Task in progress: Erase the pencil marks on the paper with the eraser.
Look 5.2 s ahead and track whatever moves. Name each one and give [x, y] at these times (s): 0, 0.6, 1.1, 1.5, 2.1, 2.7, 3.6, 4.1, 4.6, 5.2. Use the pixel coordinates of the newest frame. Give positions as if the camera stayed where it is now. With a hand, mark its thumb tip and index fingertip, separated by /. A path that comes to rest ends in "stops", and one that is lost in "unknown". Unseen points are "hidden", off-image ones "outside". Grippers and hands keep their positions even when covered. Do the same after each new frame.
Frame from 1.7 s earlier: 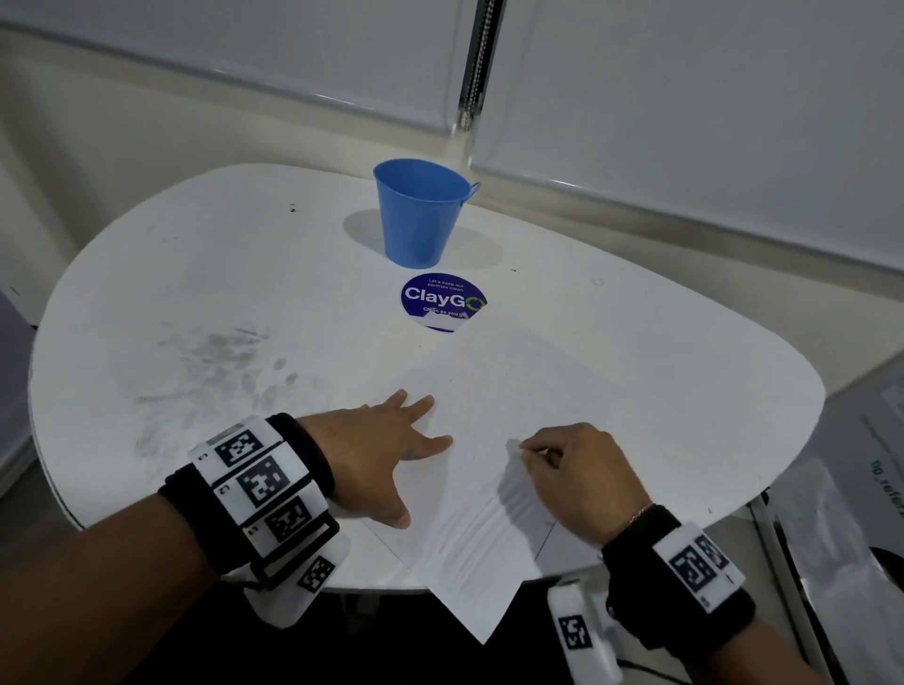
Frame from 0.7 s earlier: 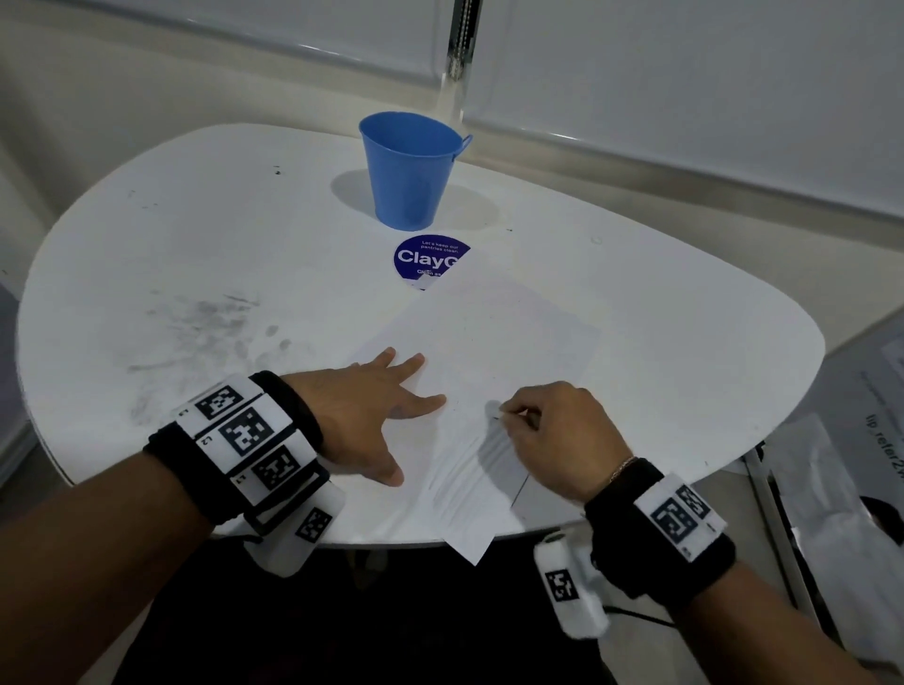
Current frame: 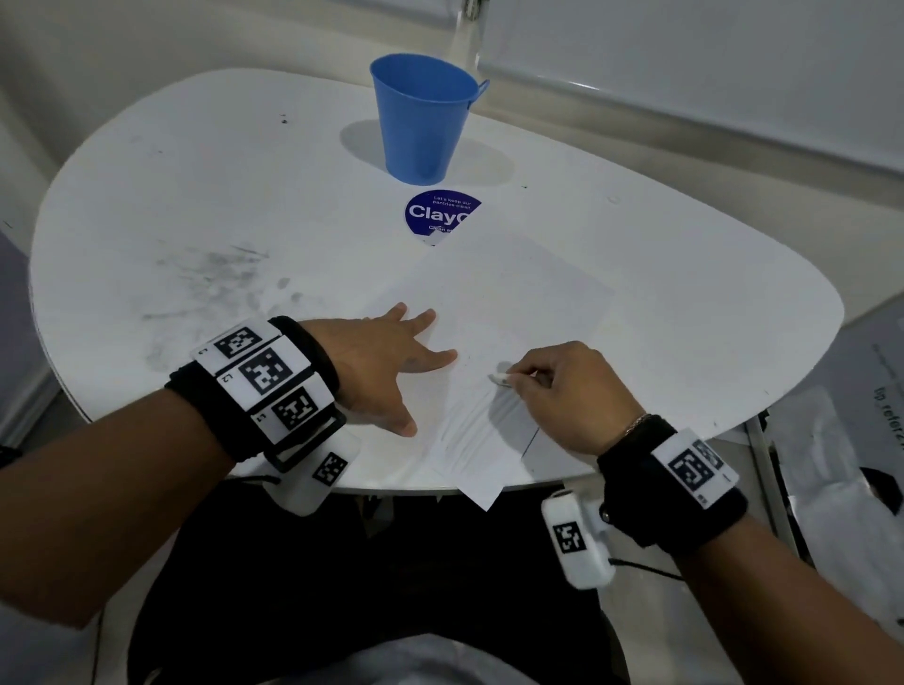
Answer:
small white eraser: [500, 379] [502, 378] [484, 390] [476, 400] [482, 394] [505, 379] [477, 392] [441, 440] [462, 413] [468, 405]
right hand: [509, 372]/[502, 382] [515, 375]/[507, 383] [492, 389]/[483, 395] [486, 397]/[477, 404] [490, 392]/[484, 402] [510, 378]/[499, 386] [487, 384]/[475, 390] [457, 432]/[443, 436] [471, 414]/[459, 418] [479, 399]/[463, 398]

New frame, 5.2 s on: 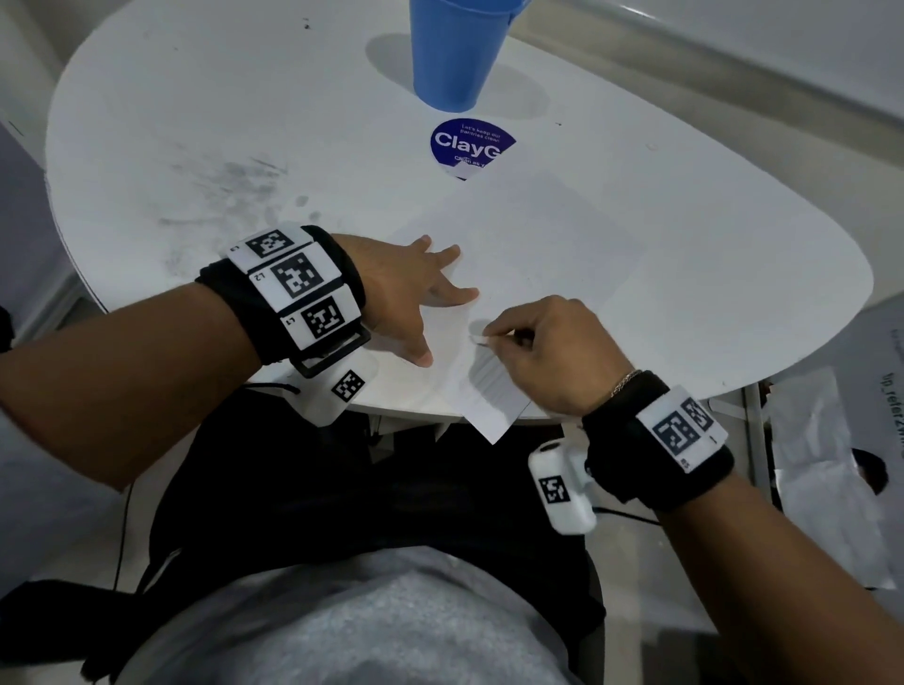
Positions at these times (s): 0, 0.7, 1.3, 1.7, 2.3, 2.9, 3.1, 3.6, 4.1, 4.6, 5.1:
small white eraser: [482, 339] [444, 378] [443, 384] [461, 355] [461, 352] [463, 358] [475, 346] [449, 385] [455, 376] [460, 348] [454, 350]
right hand: [493, 333]/[477, 331] [456, 374]/[441, 374] [451, 377]/[439, 381] [469, 353]/[453, 353] [468, 350]/[451, 350] [470, 355]/[456, 357] [484, 341]/[470, 344] [463, 375]/[449, 380] [470, 366]/[456, 372] [465, 344]/[450, 344] [463, 343]/[449, 345]

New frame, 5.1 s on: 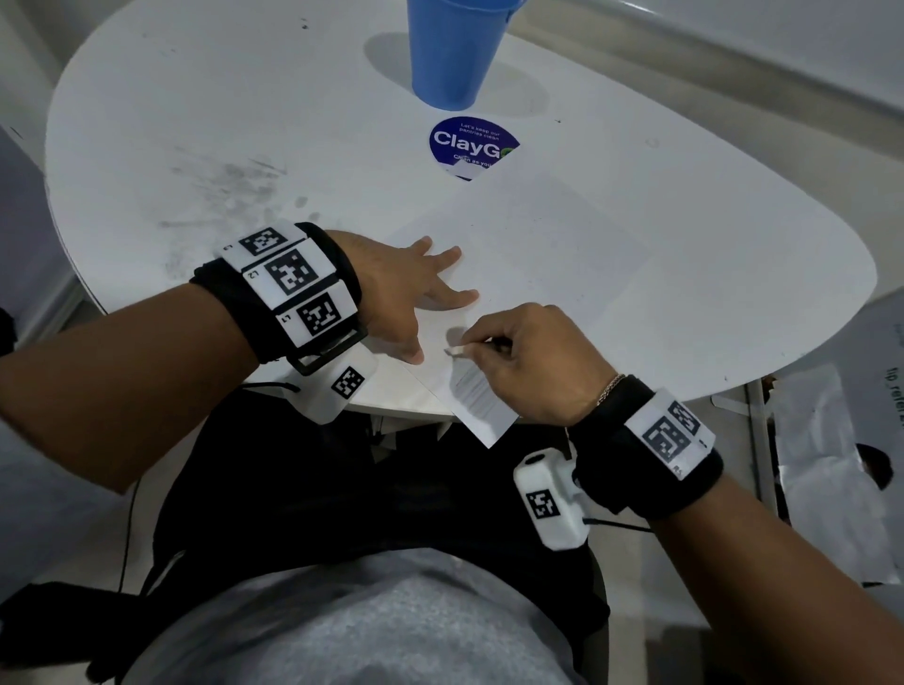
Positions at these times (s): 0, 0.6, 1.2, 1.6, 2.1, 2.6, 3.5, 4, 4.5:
small white eraser: [455, 350] [493, 325] [528, 309] [509, 317] [526, 311] [479, 349] [477, 350] [486, 331] [460, 360]
white paper sheet with pencil marks: [508, 284] [499, 290] [502, 292] [497, 289] [499, 283] [498, 282] [498, 282] [496, 276] [493, 268]
left hand: [412, 352]/[471, 287] [424, 355]/[477, 287] [429, 356]/[485, 294] [431, 357]/[474, 296] [439, 354]/[476, 290] stops
right hand: [465, 342]/[450, 345] [506, 318]/[496, 320] [534, 303]/[523, 305] [516, 318]/[506, 317] [540, 306]/[522, 309] [495, 342]/[478, 347] [488, 347]/[472, 350] [497, 324]/[482, 326] [477, 353]/[457, 354]

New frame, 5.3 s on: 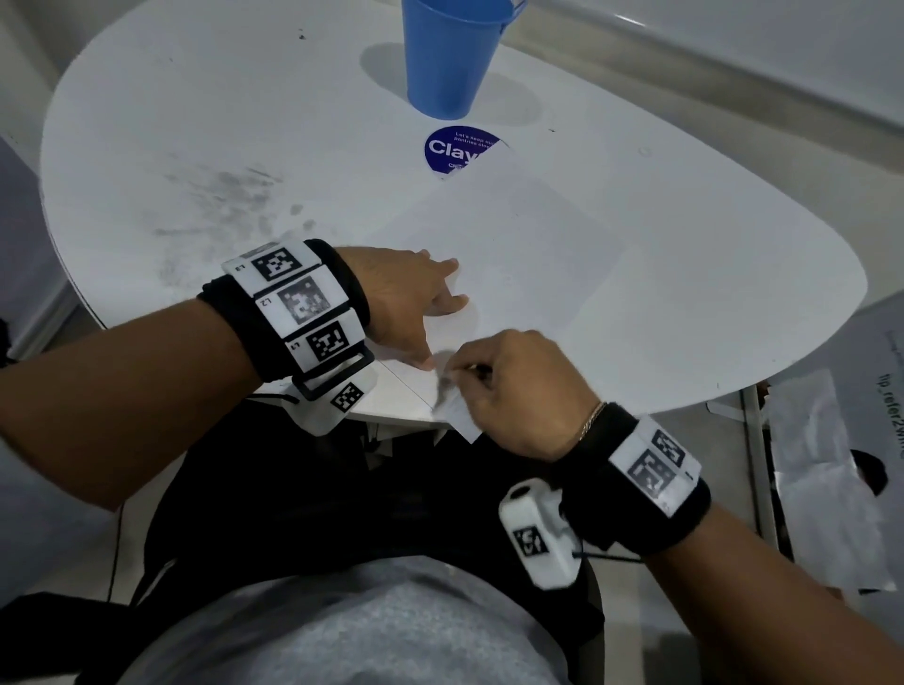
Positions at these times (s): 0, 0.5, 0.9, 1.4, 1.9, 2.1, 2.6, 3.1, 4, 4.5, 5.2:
small white eraser: [446, 376] [469, 349] [439, 385] [463, 355] [459, 354] [435, 389] [458, 358] [464, 344] [467, 346] [489, 330] [467, 347]
right hand: [456, 373]/[436, 376] [482, 346]/[462, 348] [451, 384]/[433, 388] [474, 352]/[455, 354] [470, 346]/[453, 347] [446, 383]/[426, 381] [467, 356]/[452, 365] [473, 336]/[459, 343] [477, 344]/[463, 348] [489, 329]/[482, 338] [474, 346]/[464, 355]

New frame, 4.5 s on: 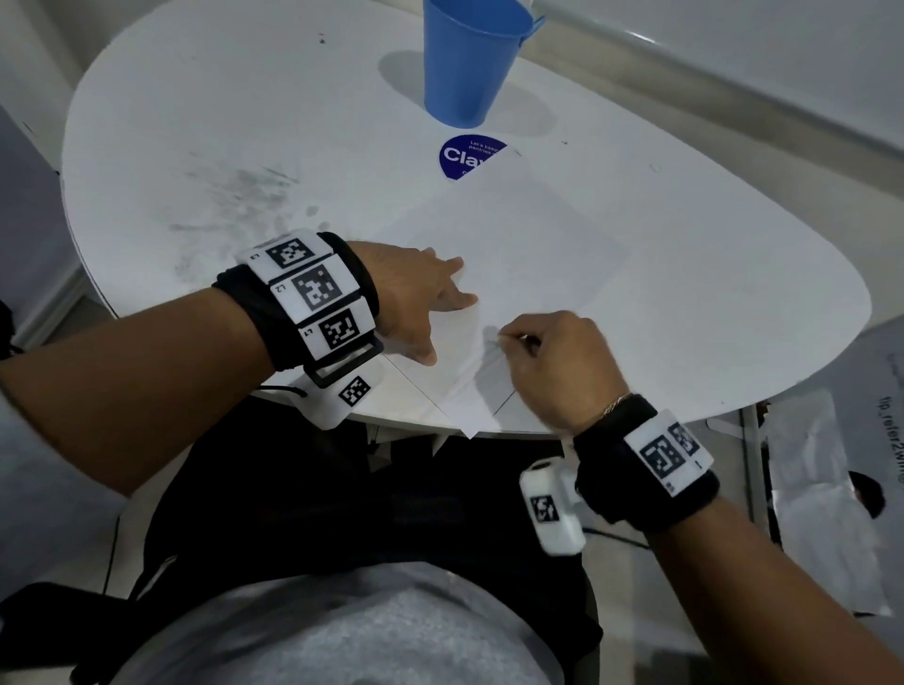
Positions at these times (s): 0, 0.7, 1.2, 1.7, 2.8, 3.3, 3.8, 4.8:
small white eraser: [499, 338] [477, 353] [513, 332] [476, 357] [523, 334] [488, 348] [515, 329] [495, 338]
white paper sheet with pencil marks: [494, 280] [492, 288] [495, 288] [495, 288] [495, 288] [495, 288] [495, 288] [495, 300]
right hand: [500, 336]/[491, 345] [484, 352]/[474, 361] [520, 329]/[511, 336] [488, 355]/[478, 367] [532, 323]/[521, 338] [496, 343]/[487, 357] [519, 322]/[511, 335] [499, 336]/[493, 349]

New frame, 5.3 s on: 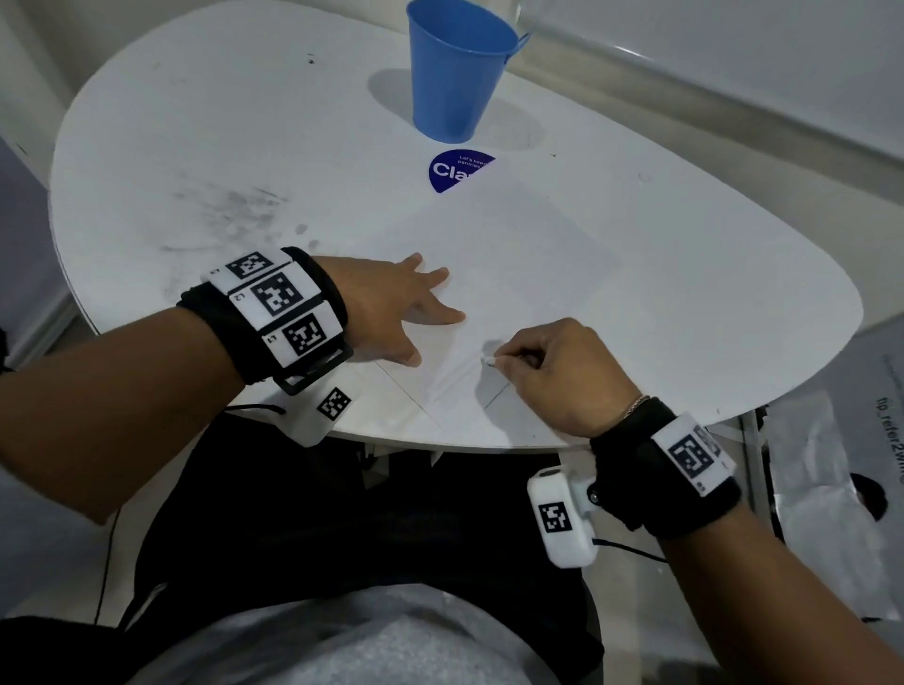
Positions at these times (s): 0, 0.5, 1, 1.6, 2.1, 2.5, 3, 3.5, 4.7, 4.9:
small white eraser: [490, 360] [502, 347] [439, 404] [444, 399] [464, 369] [446, 393] [479, 361] [447, 393] [495, 361] [526, 338]
left hand: [418, 352]/[465, 309] [422, 377]/[471, 319] [415, 375]/[470, 319] stops
right hand: [500, 352]/[494, 362] [505, 343]/[497, 347] [450, 399]/[440, 405] [454, 400]/[442, 408] [464, 359]/[460, 374] [455, 390]/[444, 400] [487, 355]/[475, 359] [455, 394]/[446, 399] [500, 359]/[490, 368] [535, 335]/[523, 343]

